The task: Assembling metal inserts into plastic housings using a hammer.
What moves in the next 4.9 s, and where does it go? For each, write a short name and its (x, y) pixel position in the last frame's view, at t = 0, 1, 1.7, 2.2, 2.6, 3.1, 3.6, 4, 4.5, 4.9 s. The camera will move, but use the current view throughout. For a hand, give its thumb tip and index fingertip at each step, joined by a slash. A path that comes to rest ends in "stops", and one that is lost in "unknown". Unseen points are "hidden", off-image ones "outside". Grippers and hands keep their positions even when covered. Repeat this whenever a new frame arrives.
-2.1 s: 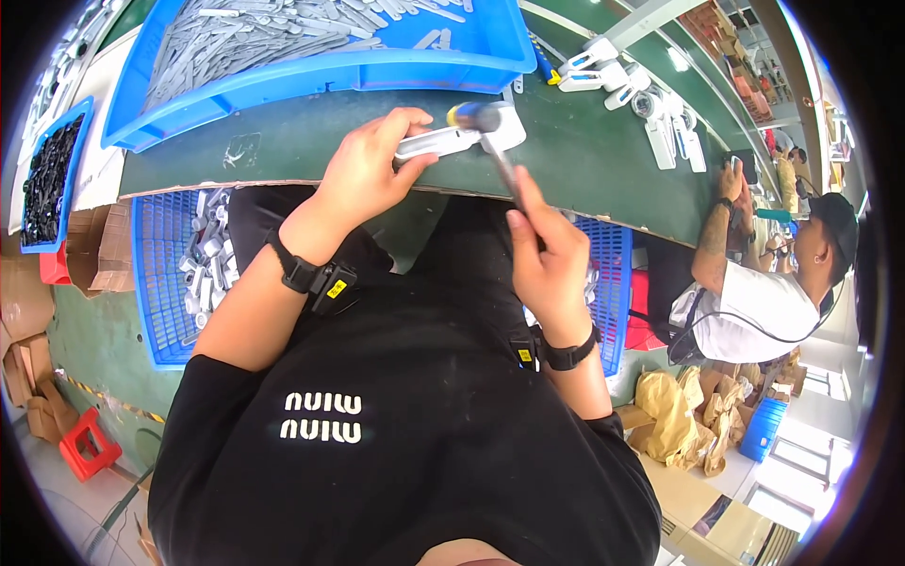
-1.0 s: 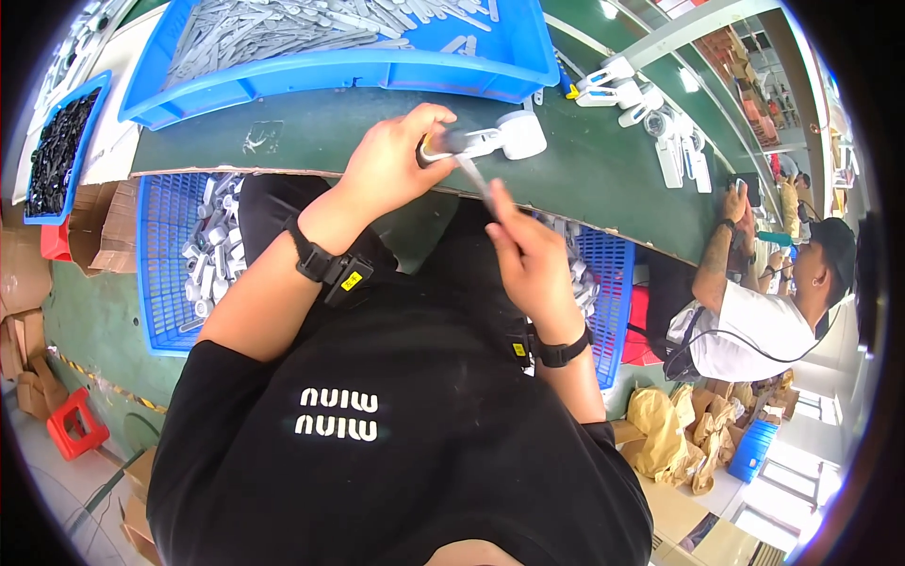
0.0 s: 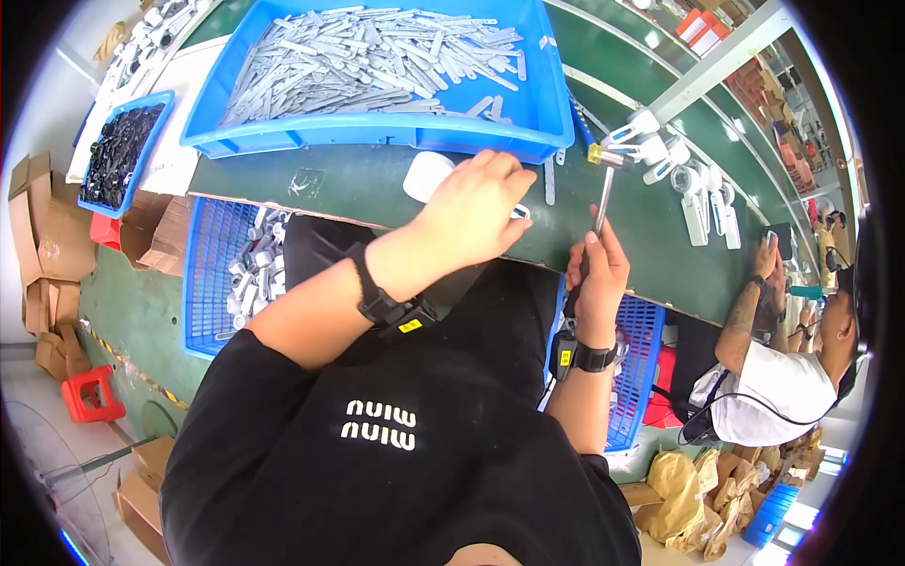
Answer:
hammer with yellow and black head: (604, 195) (602, 250) (629, 203) (619, 201) (603, 203) (578, 196) (526, 203) (566, 189) (588, 185) (583, 185)
white plastic housing with round head: (460, 192) (466, 192) (481, 199) (484, 200) (492, 200) (486, 199) (488, 201) (480, 196) (481, 200) (488, 201)
flat gray insert strip: hidden hidden (558, 210) (543, 226) (529, 229) (515, 237) (497, 252) (514, 228) (527, 218) (521, 223)
left hand: (519, 214)/(526, 178) (433, 124)/(446, 115) (475, 206)/(474, 195) (479, 204)/(478, 199) (480, 204)/(480, 198) (483, 212)/(479, 197) (486, 212)/(480, 197) (479, 206)/(485, 182) (471, 204)/(471, 192) (475, 205)/(481, 195)
right hand: (589, 232)/(591, 205) (566, 263)/(556, 269) (584, 217)/(576, 218) (571, 226)/(563, 224) (559, 228)/(552, 226) (547, 231)/(539, 218) (523, 245)/(511, 217) (539, 231)/(533, 218) (552, 223)/(546, 218) (547, 226)/(543, 222)

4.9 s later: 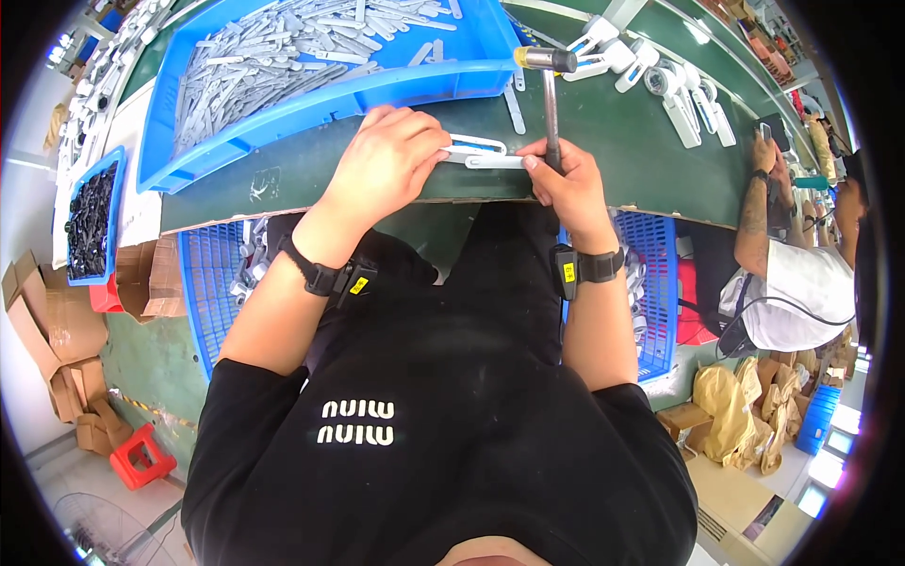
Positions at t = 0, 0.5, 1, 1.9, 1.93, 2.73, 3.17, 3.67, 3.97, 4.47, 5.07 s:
hammer with yellow and black head: (550, 106) (562, 102) (558, 103) (551, 109) (551, 109) (534, 113) (526, 119) (526, 115) (515, 115) (536, 109) (564, 109)
flat gray insert strip: (495, 161) (502, 152) (501, 156) (498, 169) (498, 169) (503, 187) (503, 199) (522, 214) (510, 207) (504, 191) (520, 173)
left hand: (439, 155)/(442, 143) (438, 152)/(438, 142) (437, 152)/(436, 140) (440, 150)/(435, 137) (439, 150)/(434, 137) (443, 137)/(447, 130) (444, 140)/(448, 133) (450, 141)/(454, 140) (465, 143)/(467, 141) (471, 158)/(474, 151) (471, 153)/(466, 133)
right hand: (524, 158)/(519, 155) (530, 153)/(523, 151) (530, 153)/(523, 151) (527, 158)/(522, 157) (528, 158)/(522, 157) (522, 159)/(514, 156) (517, 169)/(500, 149) (514, 167)/(501, 158) (509, 166)/(497, 152) (516, 157)/(512, 147) (539, 143)/(530, 132)

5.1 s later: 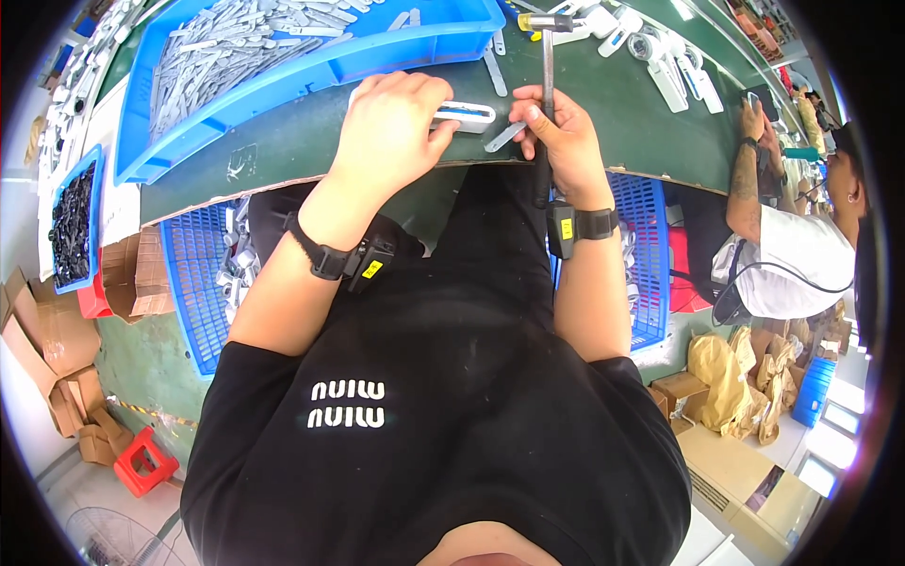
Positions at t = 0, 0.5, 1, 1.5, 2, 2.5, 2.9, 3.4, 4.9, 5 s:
hammer with yellow and black head: (547, 71) (553, 73) (550, 68) (497, 56) (488, 61) (493, 70) (491, 70) (541, 93) (519, 136) (504, 120)
flat gray insert strip: (505, 136) (502, 123) (485, 115) (446, 107) (450, 110) (454, 110) (462, 109) (470, 110) (411, 116) (414, 113)
left hand: (453, 116)/(447, 95) (447, 121)/(438, 108) (440, 115)/(436, 81) (442, 122)/(427, 77) (445, 127)/(424, 109) (441, 124)/(426, 109) (450, 122)/(451, 110) (447, 119)/(448, 116) (403, 133)/(404, 119) (406, 132)/(404, 118)
right hand: (523, 105)/(513, 95) (524, 114)/(515, 94) (513, 106)/(509, 101) (477, 96)/(481, 99) (478, 102)/(487, 107) (476, 106)/(484, 106) (472, 105)/(482, 106) (544, 139)/(545, 87) (533, 183)/(529, 131) (526, 171)/(515, 116)

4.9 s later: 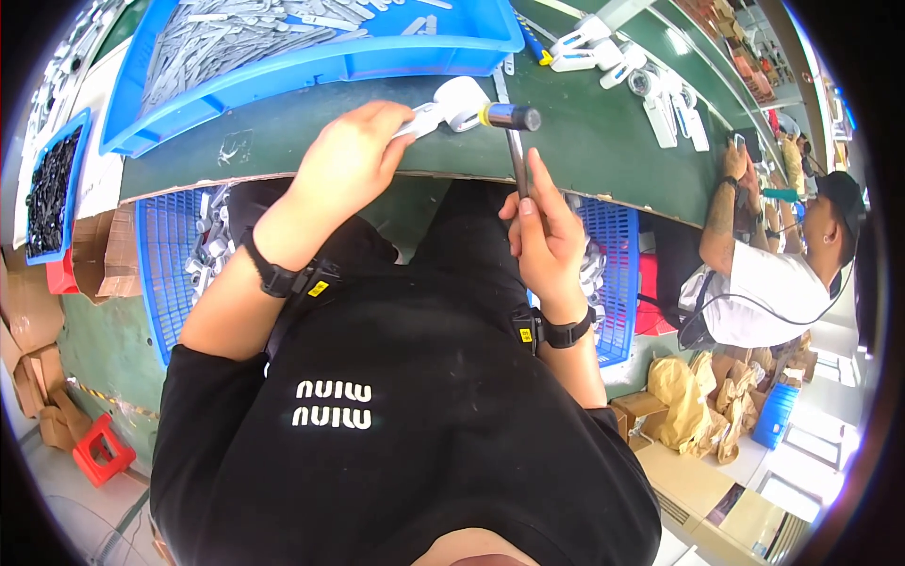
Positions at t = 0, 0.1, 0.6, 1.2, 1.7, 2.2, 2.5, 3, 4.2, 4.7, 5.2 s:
hammer with yellow and black head: (518, 156) (507, 139) (514, 109) (521, 114) (481, 132) (582, 110) (435, 148) (551, 133) (575, 184) (483, 135) (529, 104)
flat gray insert strip: (414, 123) (418, 120) (420, 118) (419, 117) (419, 120) (408, 125) (394, 135) (405, 131) stops
left hand: (404, 138)/(407, 125) (407, 138)/(407, 124) (411, 141)/(413, 125) (408, 139)/(412, 124) (413, 138)/(412, 123) (413, 139)/(407, 118) (413, 139)/(394, 106) (415, 143)/(391, 106) (402, 153)/(385, 120) (402, 153)/(389, 133) (402, 152)/(389, 133)
right hand: (525, 203)/(528, 152) (521, 190)/(519, 137) (512, 179)/(506, 123) (512, 185)/(507, 132) (508, 178)/(500, 126) (551, 174)/(573, 113) (483, 193)/(464, 141) (515, 197)/(522, 139) (532, 207)/(556, 137) (517, 178)/(512, 132) (518, 171)/(514, 122)

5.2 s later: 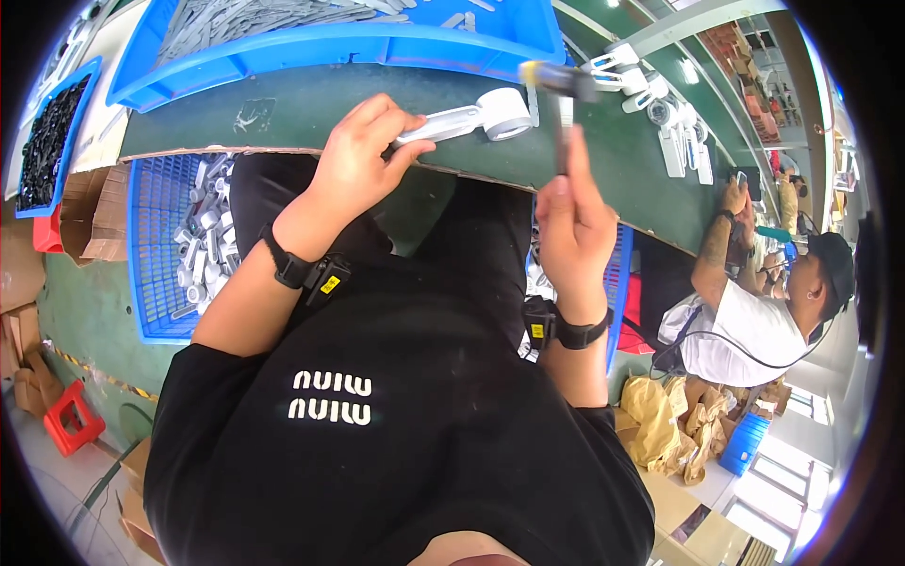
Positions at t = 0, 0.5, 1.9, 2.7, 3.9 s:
hammer with yellow and black head: (566, 120) (615, 116) (588, 138) (584, 159) (618, 137)
white plastic housing with round head: (467, 120) (326, 169) hidden hidden hidden
white plastic housing with round head: (618, 81) (618, 81) (530, 184) (519, 193) (434, 120)
flat gray insert strip: (437, 125) (290, 167) hidden hidden hidden
left hand: (430, 145)/(421, 124) (263, 176)/(260, 162) (507, 222)/(551, 146) (513, 216)/(526, 179) (407, 9)/(411, 1)
right hand: (545, 183)/(548, 135) (591, 145)/(594, 130) (565, 199)/(530, 147) (545, 204)/(519, 169) (588, 153)/(580, 136)

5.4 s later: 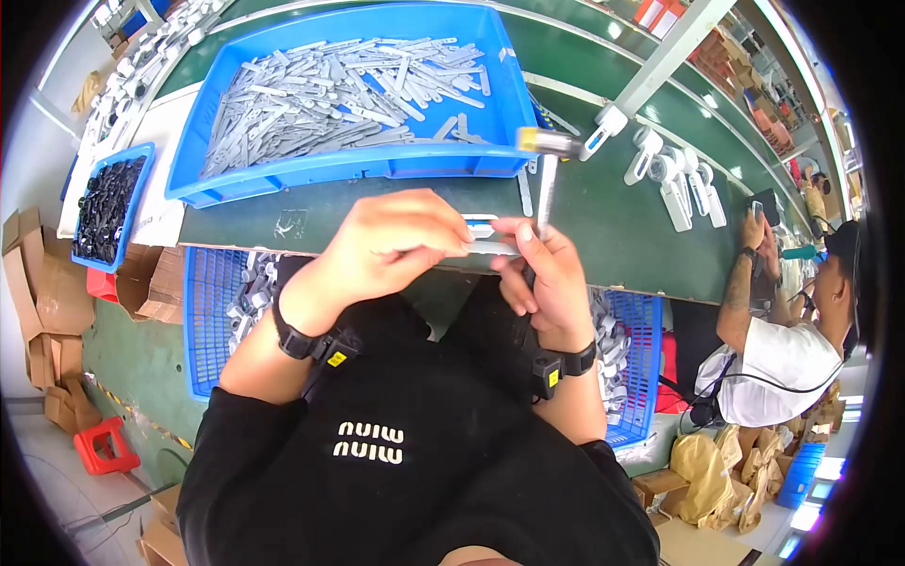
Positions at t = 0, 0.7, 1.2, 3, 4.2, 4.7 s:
hammer with yellow and black head: (546, 191) (511, 175) (499, 183) (573, 243) (556, 220) (545, 191)
white plastic housing with round head: (474, 225) (444, 226) stops
flat gray insert strip: (488, 248) (461, 220) (462, 221) (475, 220) (483, 218) (491, 222)
left hand: (441, 241)/(458, 246) (451, 234)/(443, 213) (450, 233)/(436, 223) (450, 232)/(457, 227) (472, 228)/(466, 214) (475, 228)/(479, 222)
right hand: (524, 225)/(499, 228) (490, 208)/(492, 213) (484, 212)/(492, 216) (549, 290)/(561, 245) (555, 259)/(558, 224) (524, 230)/(526, 219)

